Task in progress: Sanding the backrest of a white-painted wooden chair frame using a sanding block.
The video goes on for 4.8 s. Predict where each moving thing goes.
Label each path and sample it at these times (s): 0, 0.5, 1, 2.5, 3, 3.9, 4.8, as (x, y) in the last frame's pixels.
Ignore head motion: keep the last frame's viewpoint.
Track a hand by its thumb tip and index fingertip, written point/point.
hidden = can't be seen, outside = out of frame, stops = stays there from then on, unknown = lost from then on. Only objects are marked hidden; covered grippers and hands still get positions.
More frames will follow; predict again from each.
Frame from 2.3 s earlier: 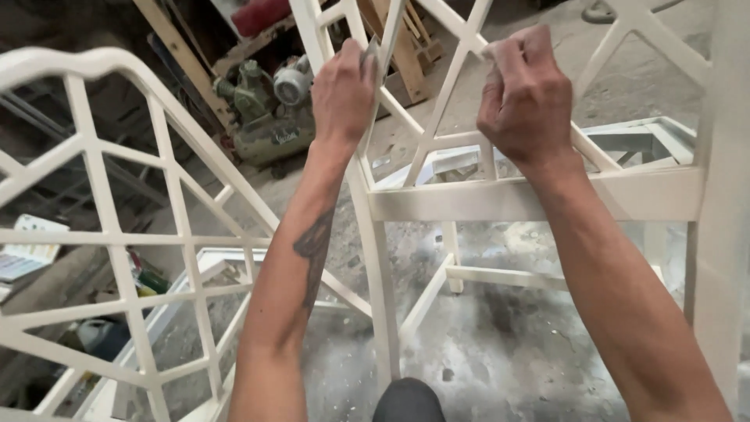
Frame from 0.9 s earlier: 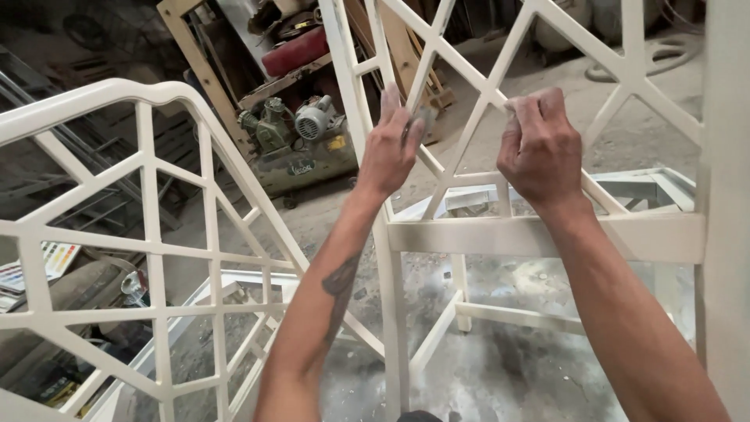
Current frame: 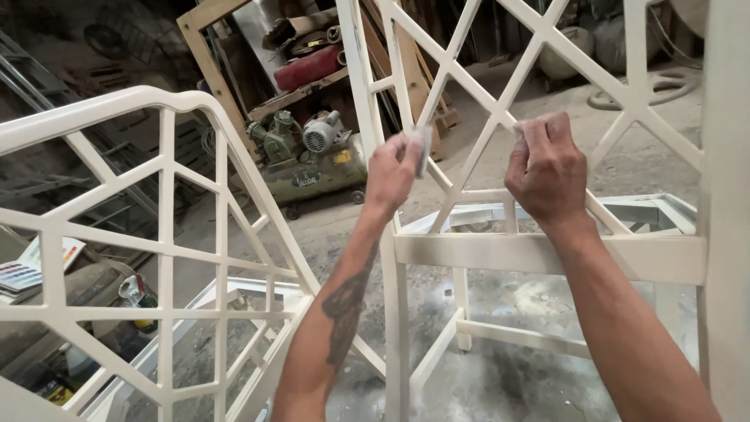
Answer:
grey sanding block: (417, 150) (362, 189) (375, 184) (412, 252) (433, 253) (399, 227) (410, 243)
left hand: (423, 140)/(424, 156) (363, 183)/(368, 193) (384, 184)/(378, 182) (416, 246)/(408, 251) (433, 256)/(435, 246) (381, 215)/(388, 216) (360, 179)/(351, 165)
right hand: (525, 136)/(521, 134) (521, 134)/(515, 131) (522, 135)/(515, 131) (511, 135)/(507, 138) (508, 144)/(503, 145) (410, 235)/(416, 232) (416, 239)/(409, 241)

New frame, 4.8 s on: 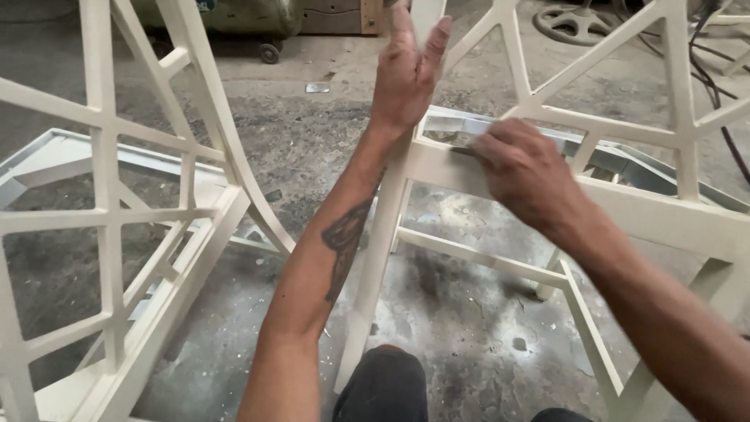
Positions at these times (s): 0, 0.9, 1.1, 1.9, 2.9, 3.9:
grey sanding block: (471, 151) (566, 170) (482, 162) outside outside (732, 160)
left hand: (447, 27)/outside (446, 23)/outside (436, 47)/(428, 7) (489, 46)/(461, 9) (616, 219)/(624, 194) (660, 68)/(616, 69)
right hand: (484, 149)/(467, 149) (577, 185)/(564, 172) (499, 166)/(487, 164) outside outside (711, 160)/outside

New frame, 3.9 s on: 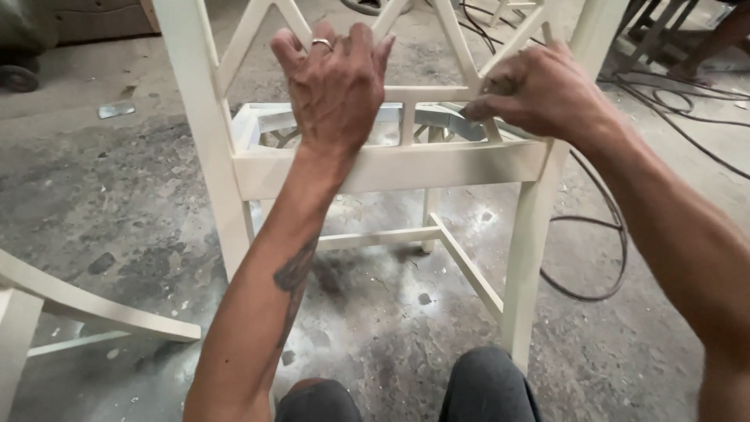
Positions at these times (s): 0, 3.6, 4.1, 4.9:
grey sanding block: (478, 110) hidden hidden (535, 264)
left hand: (395, 38)/(360, 44) (380, 37)/(339, 59) (368, 46)/(356, 10) (377, 13)/outside

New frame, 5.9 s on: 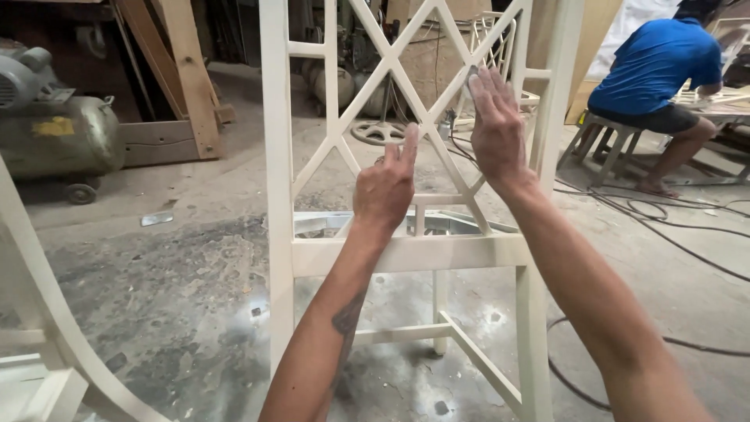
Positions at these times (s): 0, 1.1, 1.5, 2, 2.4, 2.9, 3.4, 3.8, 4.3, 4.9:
grey sanding block: (475, 80) (482, 55) (471, 46) (488, 63) (547, 150) (536, 165) (538, 166) stops
left hand: (395, 159)/(413, 125) (400, 155)/(413, 124) (400, 155)/(413, 125) (400, 157)/(410, 124) (404, 157)/(406, 129) (402, 211)/(390, 181) (463, 181)/(440, 137) (421, 236)/(397, 192) (417, 237)/(389, 195) (380, 239)/(355, 208)
right hand: (483, 102)/(471, 76) (465, 65)/(474, 58) (454, 55)/(469, 61) (466, 64)/(492, 76) (551, 136)/(549, 145) (544, 155)/(539, 169) (545, 162)/(542, 175) (542, 161)/(539, 175) (546, 164)/(543, 175) (545, 170)/(548, 175)

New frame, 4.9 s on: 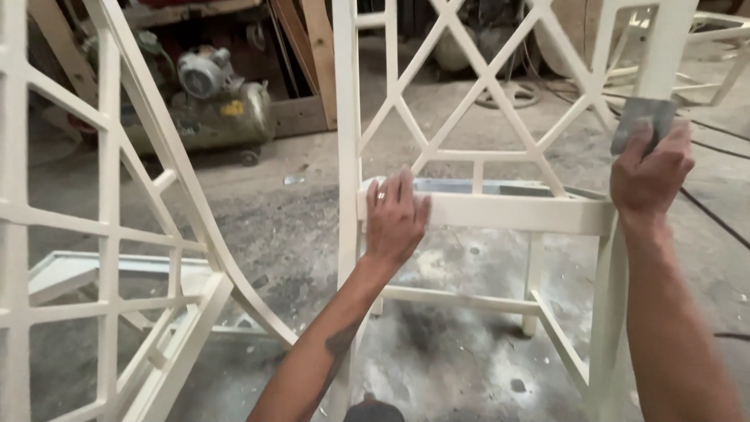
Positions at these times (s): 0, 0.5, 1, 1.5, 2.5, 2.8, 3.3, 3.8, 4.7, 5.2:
grey sanding block: (642, 125) (640, 126) (499, 155) (451, 160) (430, 157) (423, 128) (428, 87) (414, 89) (440, 60) (555, 101)
left hand: (428, 197)/(407, 167) (371, 165)/(345, 142) (361, 138)/(349, 149) (359, 141)/(348, 152) (360, 139)/(351, 145) (362, 140)/(353, 147) (359, 141)/(348, 154) (359, 141)/(345, 154) (360, 143)/(349, 152) (356, 145)/(330, 126)
right hand: (649, 124)/(656, 132) (645, 122)/(653, 136) (490, 141)/(492, 152) (435, 151)/(444, 163) (414, 151)/(438, 168) (396, 124)/(412, 129) (410, 77)/(421, 93) (402, 79)/(410, 101) (442, 54)/(436, 73) (557, 89)/(551, 95)

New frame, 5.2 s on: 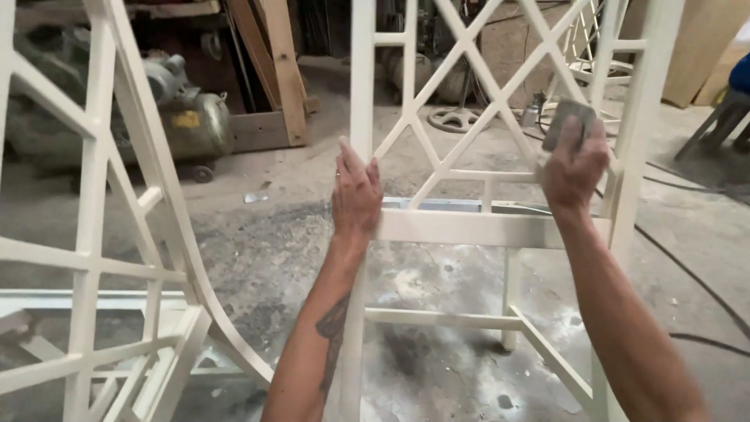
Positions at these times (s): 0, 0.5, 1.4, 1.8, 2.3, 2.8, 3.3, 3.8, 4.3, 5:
grey sanding block: (568, 127) (555, 184) (389, 167) (382, 173) (382, 171) (382, 42) outside (392, 39) (401, 54) (397, 55)
left hand: (374, 161)/(343, 141) (377, 166)/(348, 155) (358, 152)/(366, 171) (362, 154)/(367, 175) (358, 154)/(366, 169) (354, 173)/(361, 189) (352, 193)/(362, 197) (356, 182)/(362, 189) (355, 174)/(360, 184) (360, 176)/(360, 187)
right hand: (573, 116)/(563, 121) (565, 178)/(559, 185) (386, 160)/(390, 171) (379, 162)/(384, 172) (380, 163)/(388, 173) (382, 35)/(379, 47) outside (376, 39)/(389, 55) (393, 35)/(401, 28) (394, 29)/(398, 31)

